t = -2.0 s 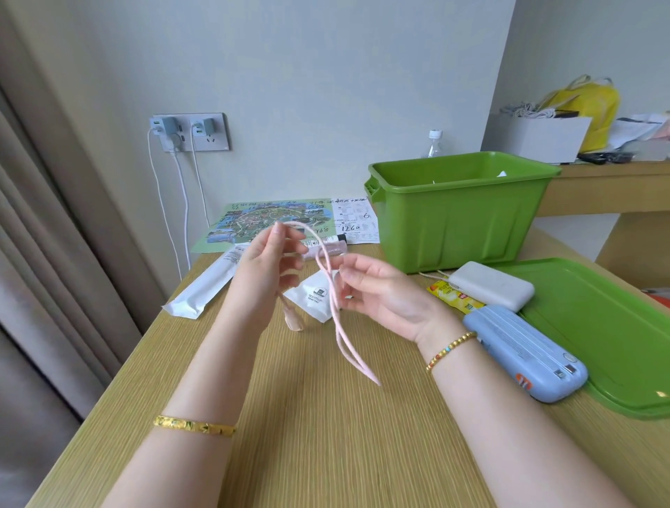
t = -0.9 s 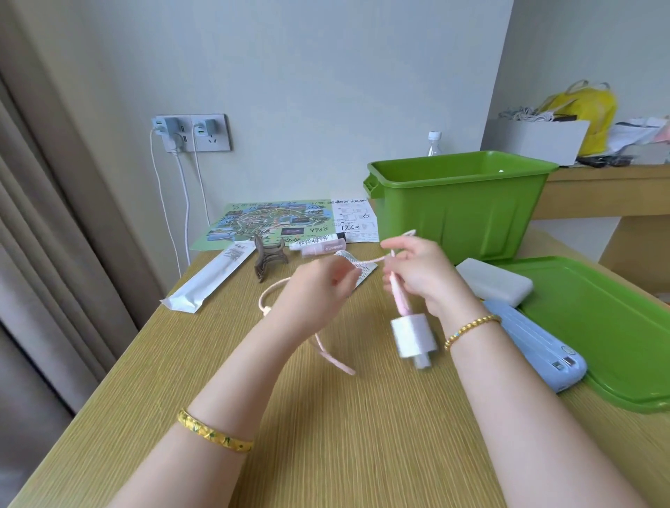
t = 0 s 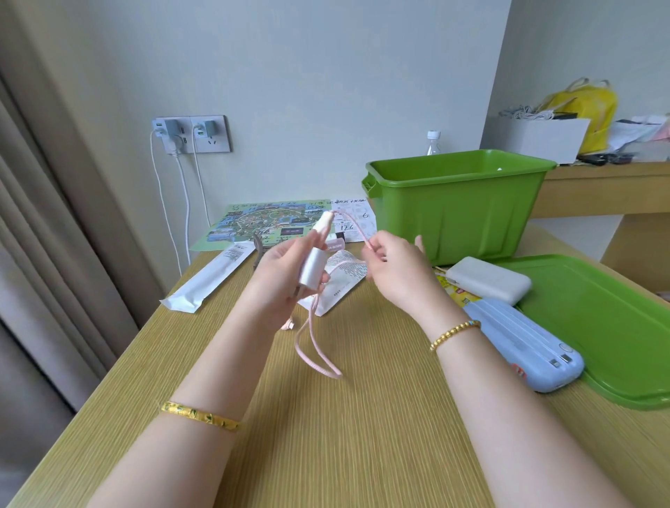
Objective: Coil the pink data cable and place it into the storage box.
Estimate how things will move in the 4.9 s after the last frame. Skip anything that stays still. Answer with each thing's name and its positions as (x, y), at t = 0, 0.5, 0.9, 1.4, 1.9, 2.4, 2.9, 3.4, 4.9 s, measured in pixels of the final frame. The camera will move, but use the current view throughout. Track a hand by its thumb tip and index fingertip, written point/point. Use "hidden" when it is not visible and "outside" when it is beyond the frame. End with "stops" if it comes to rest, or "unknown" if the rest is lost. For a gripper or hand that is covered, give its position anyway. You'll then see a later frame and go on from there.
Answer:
pink data cable with white charger plug: (317, 247) (287, 235) (327, 292) (336, 274) (328, 266) (320, 238) (325, 234) (326, 225) (314, 219)
left hand: (317, 231)/(327, 246) (285, 230)/(286, 248) (328, 249)/(320, 242) (358, 291)/(352, 270) (333, 250)/(342, 276) (324, 242)/(320, 245) (328, 239)/(324, 232) (316, 234)/(329, 238) (302, 214)/(327, 221)
right hand: (364, 248)/(364, 260) (386, 226)/(369, 230) (335, 292)/(325, 300) (348, 248)/(349, 251) (336, 269)/(338, 267) (375, 248)/(341, 226) (374, 231)/(364, 234) (346, 273)/(344, 232) (335, 264)/(337, 283)

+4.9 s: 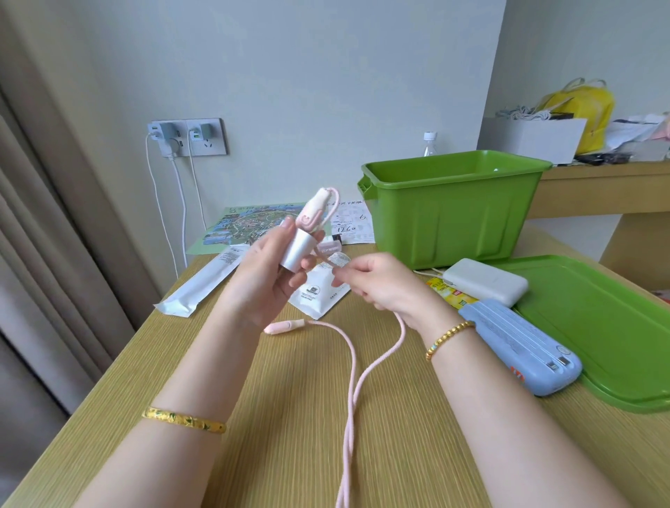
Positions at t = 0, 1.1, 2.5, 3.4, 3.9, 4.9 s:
pink data cable with white charger plug: (308, 222) (303, 230) (319, 252) (290, 239) (275, 239) (351, 304)
left hand: (295, 217)/(321, 224) (309, 245)/(312, 226) (311, 237)/(327, 247) (275, 220)/(280, 229) (261, 225)/(264, 236) (345, 282)/(351, 264)
right hand: (330, 267)/(331, 286) (330, 306)/(327, 304) (369, 272)/(344, 280) (357, 272)/(340, 274) (388, 240)/(367, 242) (373, 231)/(368, 238)

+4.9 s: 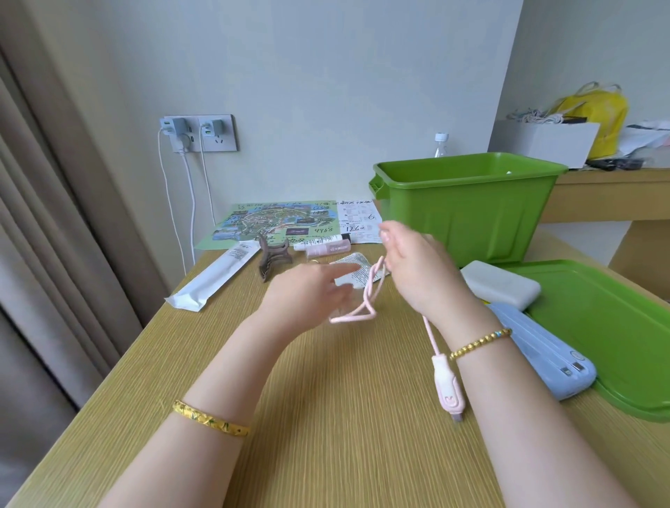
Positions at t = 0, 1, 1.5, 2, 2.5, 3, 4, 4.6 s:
pink data cable with white charger plug: (362, 303) (321, 255) (301, 257) (359, 308) (316, 242) (303, 231) (269, 237) (291, 233)
left hand: (356, 281)/(363, 263) (313, 232)/(315, 231) (292, 233)/(295, 246) (369, 285)/(353, 310) (305, 230)/(315, 237) (290, 226)/(298, 228) (246, 225)/(252, 237) (270, 217)/(278, 228)
right hand: (387, 230)/(381, 237) (341, 277)/(337, 264) (331, 287)/(337, 302) (349, 261)/(345, 270) (350, 270)/(345, 276) (331, 273)/(334, 292) (409, 227)/(403, 238) (406, 250)/(404, 235)

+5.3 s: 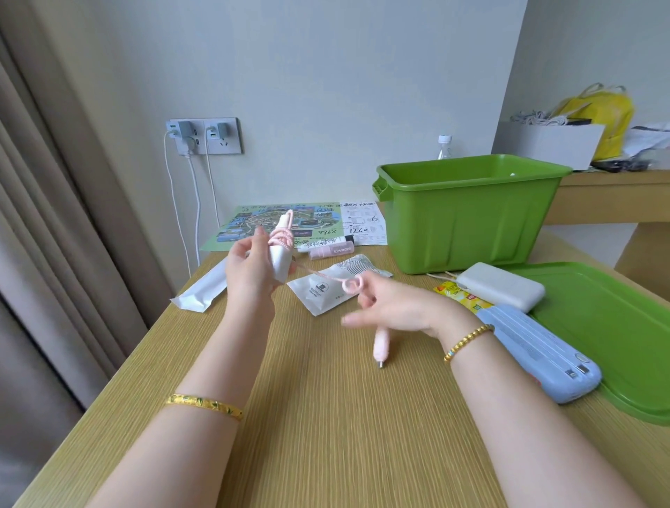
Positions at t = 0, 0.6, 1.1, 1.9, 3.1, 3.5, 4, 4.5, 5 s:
pink data cable with white charger plug: (281, 239) (290, 245) (354, 298) (343, 282) (358, 325) (346, 258) (327, 252) (360, 300) (340, 255)
left hand: (259, 228)/(269, 239) (275, 232)/(274, 243) (353, 263)/(363, 262) (330, 258)/(330, 265) (384, 306)/(360, 329) (343, 235)/(350, 255) (325, 240)/(325, 218) (354, 257)/(357, 290) (328, 228)/(327, 254)
right hand: (336, 321)/(347, 302) (397, 212)/(389, 242) (369, 234)/(351, 256) (393, 241)/(395, 266) (368, 231)/(351, 249) (389, 243)/(375, 248) (330, 284)/(338, 298) (358, 250)/(361, 263) (354, 246)/(351, 263)

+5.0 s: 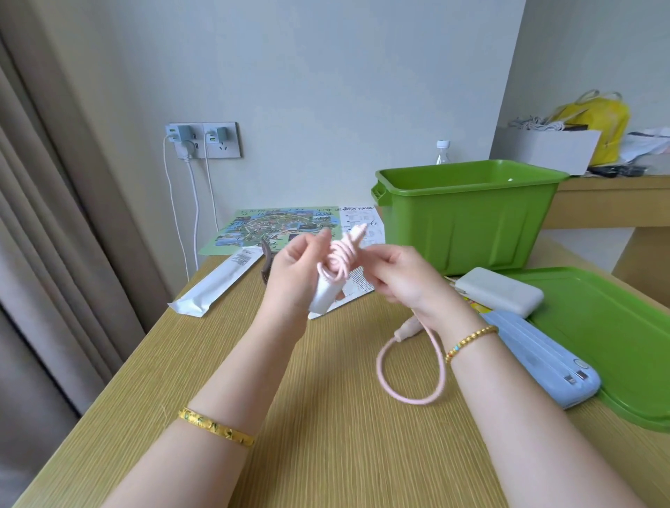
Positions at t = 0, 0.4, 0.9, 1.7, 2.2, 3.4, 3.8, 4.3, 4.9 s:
pink data cable with white charger plug: (338, 260) (333, 259) (327, 277) (312, 250) (307, 261) (330, 257) (327, 276) (339, 278) (339, 269)
left hand: (327, 233)/(326, 259) (320, 237)/(337, 260) (307, 255)/(306, 268) (296, 250)/(312, 250) (291, 251)/(299, 266) (314, 244)/(319, 265) (315, 247)/(317, 259) (332, 257)/(339, 271) (351, 257)/(343, 253)
right hand: (353, 251)/(349, 268) (339, 282)/(327, 296) (341, 269)/(347, 283) (352, 280)/(341, 284) (348, 283)/(346, 299) (349, 274)/(340, 260) (348, 274)/(341, 256) (350, 250)/(344, 258) (357, 256)/(362, 281)

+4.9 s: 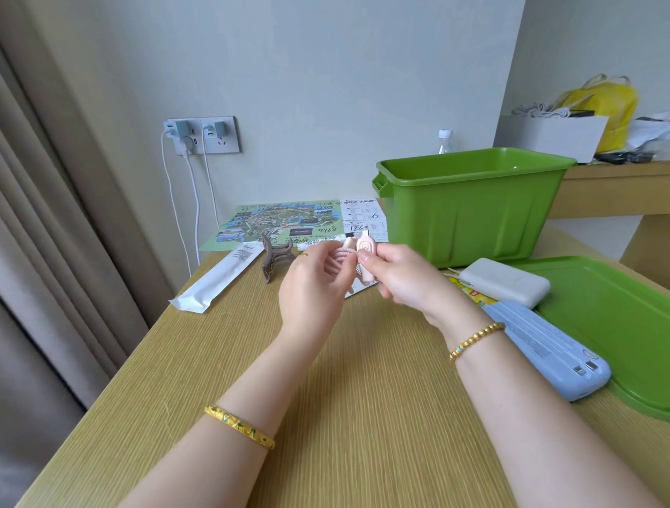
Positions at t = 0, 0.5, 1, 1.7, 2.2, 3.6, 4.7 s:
pink data cable with white charger plug: (340, 262) (343, 264) (330, 256) (325, 252) (337, 264) (357, 269) (444, 125)
left hand: (352, 249)/(344, 246) (351, 247)/(350, 259) (321, 231)/(334, 244) (326, 230)/(331, 255) (348, 251)/(336, 252) (347, 244)/(346, 240) (348, 241)/(351, 238)
right hand: (358, 248)/(364, 274) (369, 227)/(360, 247) (388, 229)/(379, 247) (360, 231)/(346, 250) (356, 253)/(347, 254) (358, 235)/(363, 210) (457, 137)/(457, 134)

